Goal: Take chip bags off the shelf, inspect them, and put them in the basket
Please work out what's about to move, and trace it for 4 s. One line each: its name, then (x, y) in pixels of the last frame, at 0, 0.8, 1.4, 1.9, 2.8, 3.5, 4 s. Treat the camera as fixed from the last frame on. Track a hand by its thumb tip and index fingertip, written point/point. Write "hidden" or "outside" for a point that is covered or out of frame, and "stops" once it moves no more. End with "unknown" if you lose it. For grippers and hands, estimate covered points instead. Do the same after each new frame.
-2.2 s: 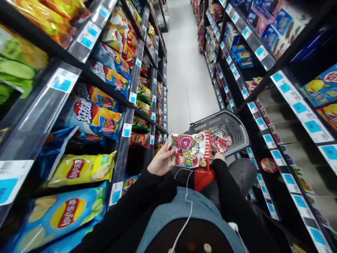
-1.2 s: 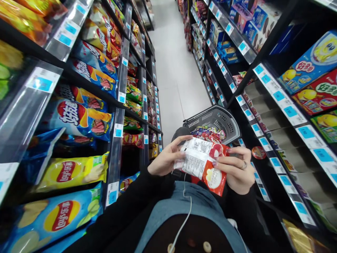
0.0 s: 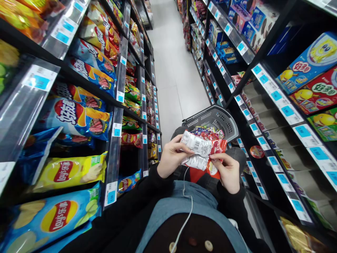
red and white candy bag: (203, 153) (192, 153) (193, 145) (193, 148) (195, 151) (190, 151) (198, 151)
left hand: (195, 153)/(193, 155) (187, 159)/(185, 157) (181, 140)/(174, 130) (179, 136)/(178, 133) (182, 136)/(183, 137) (184, 146)/(188, 146) (188, 148)/(190, 149)
right hand: (212, 159)/(209, 158) (202, 159)/(200, 159) (208, 148)/(217, 131) (207, 151)/(205, 147) (203, 156)/(198, 149) (216, 160)/(207, 153) (210, 157)/(208, 151)

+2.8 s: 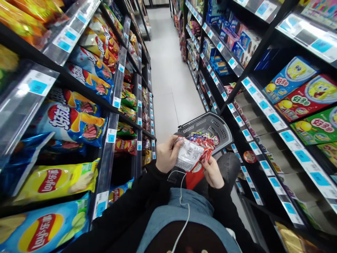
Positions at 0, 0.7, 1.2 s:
left hand: (181, 141)/(181, 142) (182, 151)/(185, 151) (186, 153)/(188, 154)
right hand: (200, 160)/(195, 153) (212, 163)/(204, 157) (207, 161)/(205, 156)

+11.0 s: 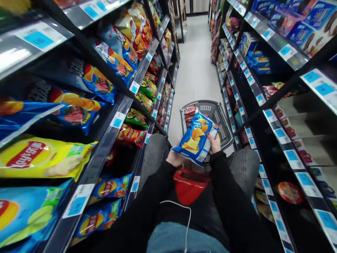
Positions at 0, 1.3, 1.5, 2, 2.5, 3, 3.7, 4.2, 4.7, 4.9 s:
blue potato chip bag: (196, 138) (191, 138) (193, 138) (192, 139) (193, 140) (194, 141) (196, 143) (192, 142) (192, 145) (195, 145)
right hand: (207, 134)/(210, 131) (212, 135)/(211, 130) (214, 135)/(214, 130) (213, 135)/(214, 134) (214, 134)/(214, 136) (216, 133)/(217, 137) (217, 134)/(219, 137) (211, 138)/(211, 136) (211, 134)/(216, 140) (211, 135)/(216, 140)

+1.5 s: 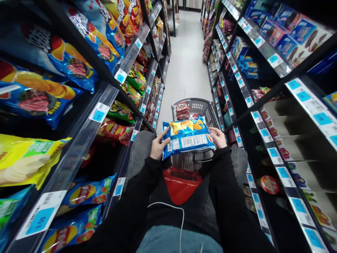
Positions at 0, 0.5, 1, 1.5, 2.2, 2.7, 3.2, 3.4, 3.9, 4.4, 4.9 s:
blue potato chip bag: (188, 136) (187, 137) (188, 138) (189, 139) (191, 141) (187, 140) (187, 143) (190, 143) (147, 174) stops
left hand: (171, 138)/(168, 128) (171, 136)/(169, 129) (172, 137)/(170, 134) (172, 138)/(171, 137) (172, 139)/(172, 140) (170, 137)/(170, 138) (169, 138)/(167, 142) (174, 141)/(171, 141) (117, 185)/(121, 188) (123, 185)/(130, 185) (129, 176)/(129, 177)
right hand: (209, 133)/(208, 129) (208, 134)/(208, 132) (209, 132)/(208, 134) (211, 132)/(212, 135) (212, 132)/(213, 136) (206, 136)/(206, 134) (207, 133)/(210, 138) (207, 133)/(211, 138) (171, 156)/(173, 159) (171, 158)/(170, 159) (163, 157)/(165, 157)

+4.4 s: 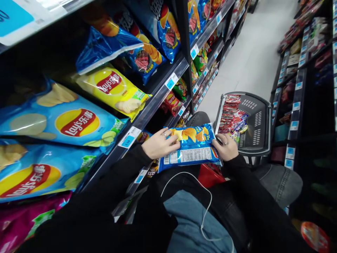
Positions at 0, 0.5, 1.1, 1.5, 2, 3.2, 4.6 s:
blue potato chip bag: (189, 146) (190, 145) (190, 147) (189, 149) (190, 149) (190, 147) (194, 151)
left hand: (174, 143)/(178, 146) (179, 139)/(177, 139) (191, 137)/(192, 138) (190, 139)/(188, 138) (191, 141)/(186, 142) (167, 140)/(166, 136) (168, 153)/(171, 150)
right hand: (214, 141)/(211, 141) (210, 138)/(209, 138) (208, 140)/(206, 140) (207, 141)/(206, 145) (213, 144)/(213, 147) (215, 140)/(216, 146) (221, 140)/(222, 146)

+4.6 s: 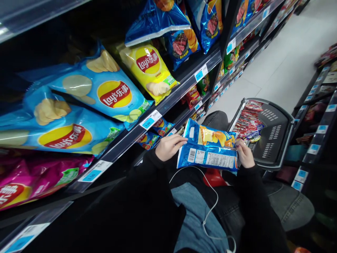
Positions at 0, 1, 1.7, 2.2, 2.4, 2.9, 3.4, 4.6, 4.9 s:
blue potato chip bag: (209, 148) (204, 147) (203, 149) (203, 149) (203, 148) (205, 148) (201, 149) (204, 153) (204, 155)
left hand: (185, 143)/(188, 141) (186, 140)/(186, 141) (199, 144)/(198, 143) (199, 142)/(197, 142) (199, 142)/(195, 141) (194, 141)/(192, 138) (185, 147)/(184, 140) (190, 156)/(184, 155) (190, 156)/(186, 156)
right hand: (238, 144)/(236, 150) (205, 140)/(205, 142) (204, 144)/(206, 145) (204, 143)/(207, 145) (204, 141)/(206, 144) (203, 139)/(206, 140) (203, 141)/(207, 143) (197, 152)/(196, 153) (193, 152)/(195, 152)

